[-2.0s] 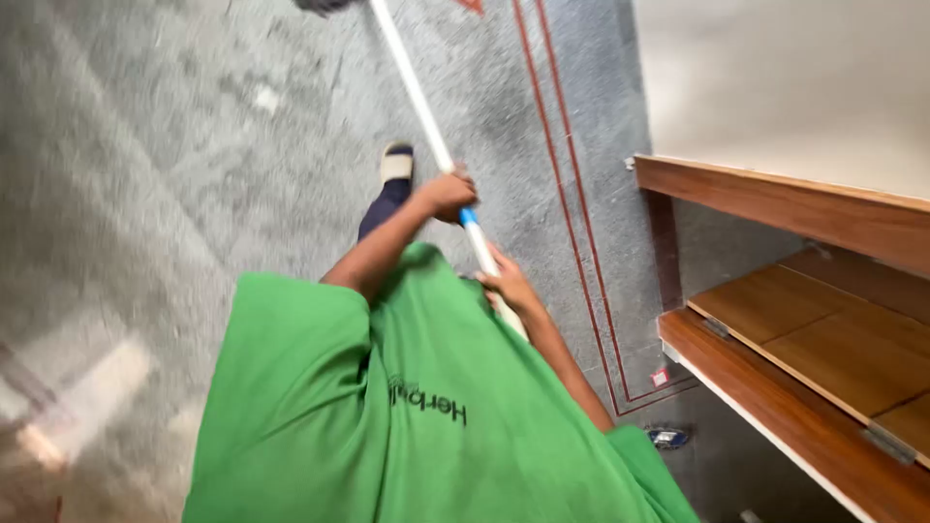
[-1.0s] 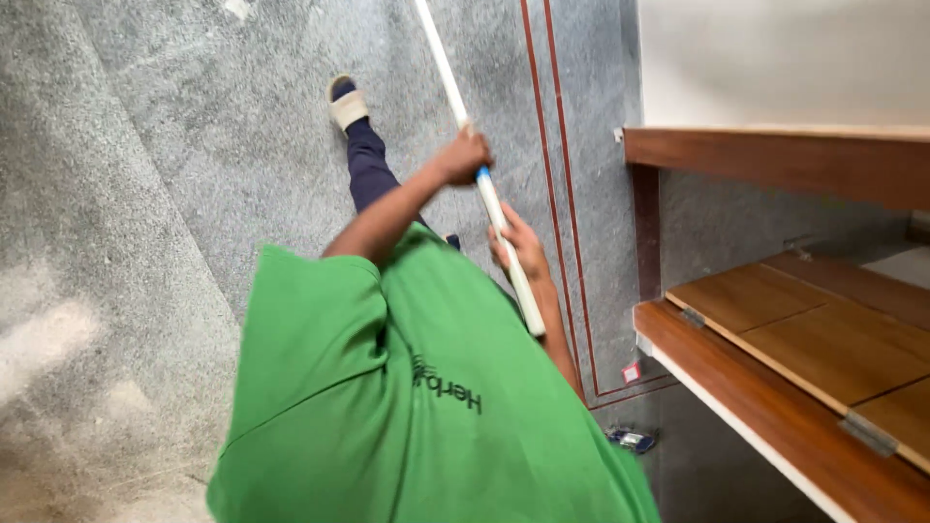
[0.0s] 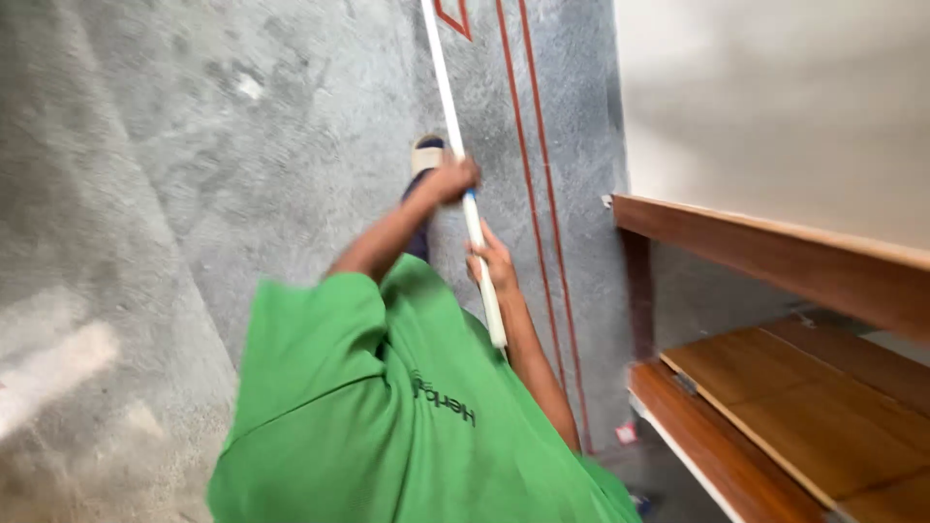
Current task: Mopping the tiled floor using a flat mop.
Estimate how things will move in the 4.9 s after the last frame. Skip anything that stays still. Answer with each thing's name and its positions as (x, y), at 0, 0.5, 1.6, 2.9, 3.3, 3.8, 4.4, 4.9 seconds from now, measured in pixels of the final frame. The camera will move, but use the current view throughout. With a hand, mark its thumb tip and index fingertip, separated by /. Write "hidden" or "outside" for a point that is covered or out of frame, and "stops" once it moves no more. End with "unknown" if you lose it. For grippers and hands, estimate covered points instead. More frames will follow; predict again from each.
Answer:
flat mop with white handle and blue head: (458, 148) (456, 32) (491, 337) outside outside outside outside outside
left hand: (468, 180)/(472, 177) (453, 36)/(460, 30) (476, 390)/(483, 389) outside outside outside outside outside
right hand: (472, 247)/(479, 217) (463, 94)/(475, 70) outside/(550, 504) outside outside outside outside outside

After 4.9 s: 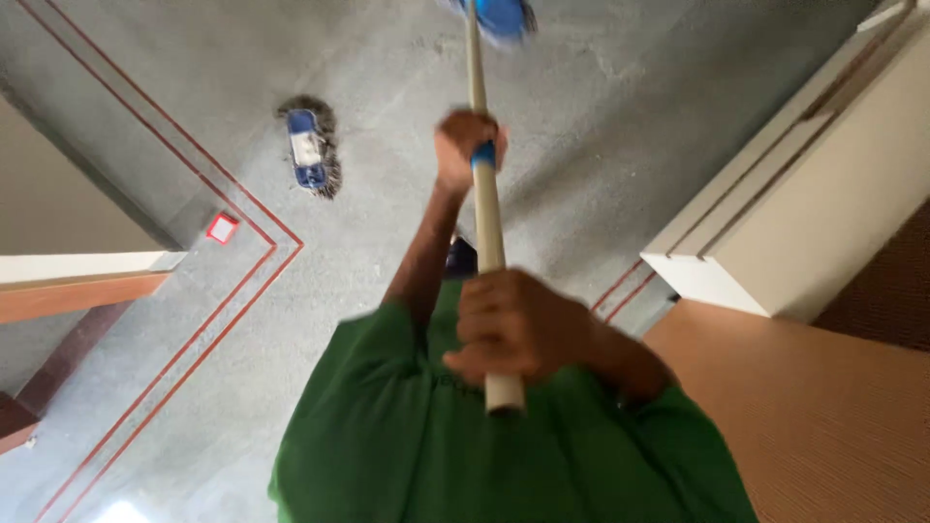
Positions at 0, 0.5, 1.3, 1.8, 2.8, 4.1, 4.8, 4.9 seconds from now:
flat mop with white handle and blue head: (482, 150) outside outside outside outside outside outside outside
left hand: (505, 131)/(493, 140) outside outside outside outside outside outside outside
right hand: (456, 382)/(452, 369) (456, 207)/(468, 173) (395, 3)/outside outside outside outside outside outside

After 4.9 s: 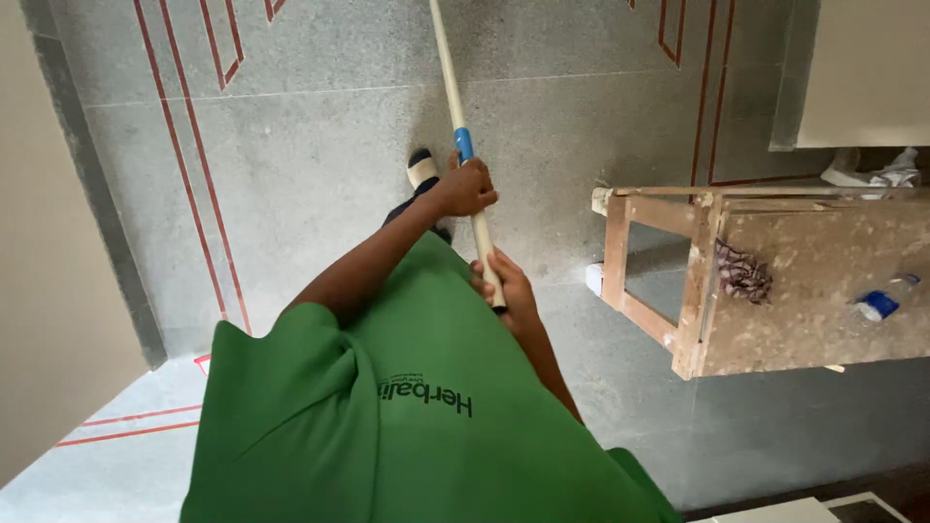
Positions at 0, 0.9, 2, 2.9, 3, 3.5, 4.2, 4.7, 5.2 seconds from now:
flat mop with white handle and blue head: (462, 139) outside (370, 161) (304, 35) outside outside (259, 13) (215, 86) outside
left hand: (495, 197)/(485, 201) outside (412, 227)/(400, 226) (341, 125)/(333, 126) (338, 90)/(329, 88) outside (306, 101)/(296, 103) (254, 163)/(240, 177) outside/(260, 4)
right hand: (497, 253)/(482, 238) outside/(422, 8) (390, 274)/(389, 256) (296, 175)/(311, 160) (293, 133)/(314, 115) outside (265, 155)/(280, 137) (198, 223)/(223, 201) (230, 25)/(250, 15)

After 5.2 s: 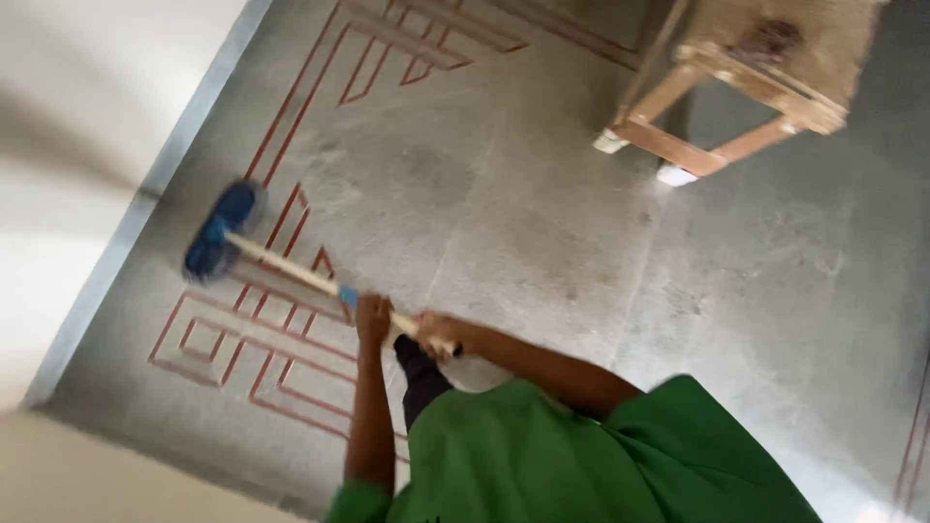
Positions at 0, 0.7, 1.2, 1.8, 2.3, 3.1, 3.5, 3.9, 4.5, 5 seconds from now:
flat mop with white handle and blue head: (327, 286) (271, 239) (400, 321) (433, 358) (278, 276) (313, 308) (464, 400) (491, 433) (289, 361) (252, 344)
left hand: (391, 301)/(389, 312) (339, 243)/(337, 253) (460, 312)/(455, 320) (491, 355)/(487, 367) (345, 278)/(345, 289) (372, 304)/(373, 304) (535, 396)/(520, 412) (565, 431)/(555, 442) (341, 357)/(340, 364) (308, 331)/(305, 341)
right hand: (413, 332)/(405, 318) (364, 270)/(357, 262) (500, 352)/(484, 343) (540, 410)/(521, 394) (371, 316)/(368, 305) (393, 347)/(379, 332) (578, 445)/(555, 430) (620, 501)/(594, 473) (371, 411)/(364, 384) (328, 387)/(321, 365)

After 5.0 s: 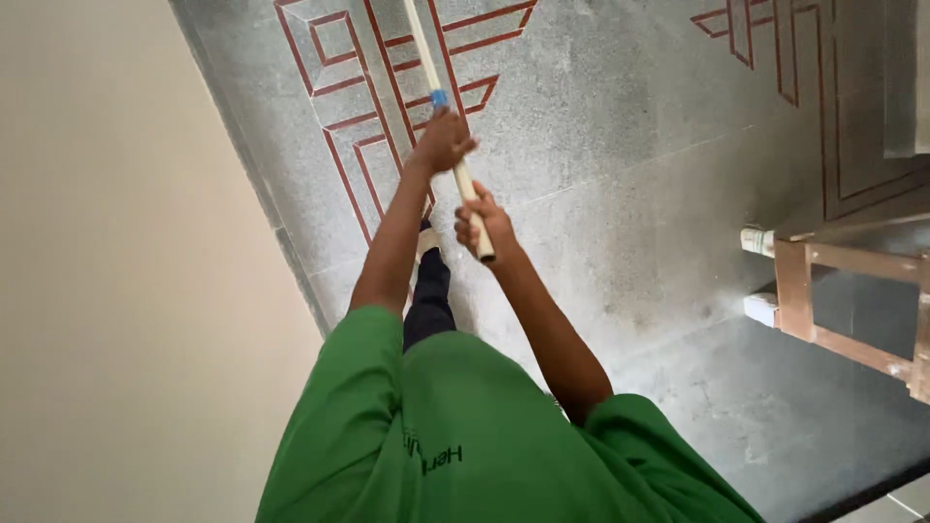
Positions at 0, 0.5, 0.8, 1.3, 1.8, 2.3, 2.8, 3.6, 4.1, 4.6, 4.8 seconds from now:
flat mop with white handle and blue head: (437, 97) (457, 293) (469, 388) (454, 344) (381, 120) (361, 110) (405, 308) (384, 330) (299, 129) (295, 152) (318, 205)
left hand: (478, 135)/(461, 139) (496, 325)/(477, 329) (511, 428)/(493, 424) (492, 380)/(474, 378) (438, 160)/(419, 179) (414, 151)/(401, 158) (448, 334)/(438, 331) (434, 370)/(420, 371) (355, 176)/(343, 180) (355, 194)/(345, 202) (376, 240)/(361, 246)
right hand: (471, 198)/(471, 174) (495, 391)/(491, 362) (514, 513)/(511, 472) (482, 466)/(490, 424) (414, 239)/(425, 205) (390, 222)/(402, 192) (436, 427)/(442, 386) (421, 462)/(429, 418) (334, 248)/(348, 214) (331, 269)/(343, 235) (358, 317)/(366, 284)

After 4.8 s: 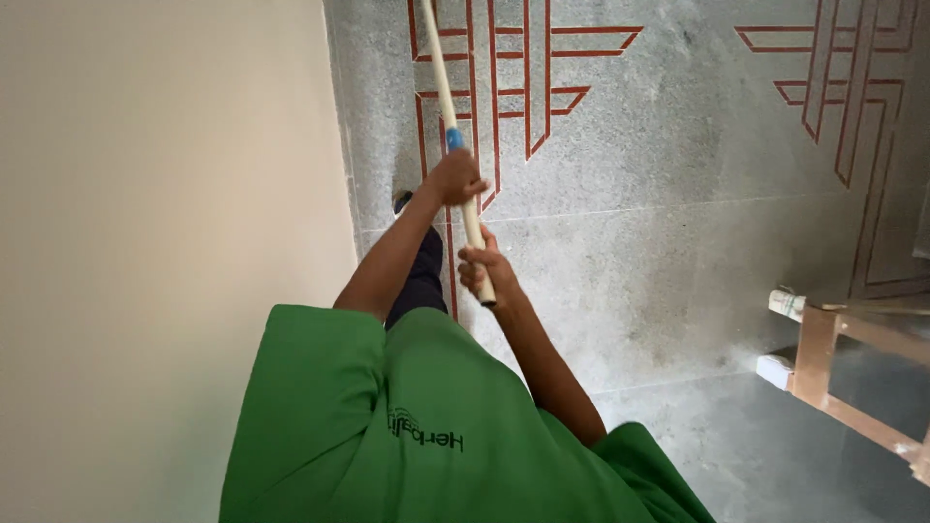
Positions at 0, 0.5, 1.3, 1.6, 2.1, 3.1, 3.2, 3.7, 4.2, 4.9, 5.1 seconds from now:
flat mop with white handle and blue head: (453, 135) (462, 337) (430, 219) (423, 127) (418, 60) (624, 260) (629, 260) (592, 138) (632, 47) (863, 5) (858, 17)
left hand: (489, 186)/(470, 190) (498, 369)/(478, 370) (466, 260)/(448, 264) (450, 116)/(432, 122) (470, 108)/(445, 128) (705, 296)/(660, 304) (706, 296)/(663, 304) (641, 148)/(622, 165) (683, 16)/(664, 52) outside outside/(889, 12)
right hand: (469, 249)/(476, 223) (490, 460)/(490, 416) (444, 338)/(455, 302) (416, 164)/(424, 138) (438, 171)/(445, 143) (746, 361)/(719, 324) (747, 359)/(721, 323) (712, 199)/(683, 170) (784, 39)/(744, 33) outside outside

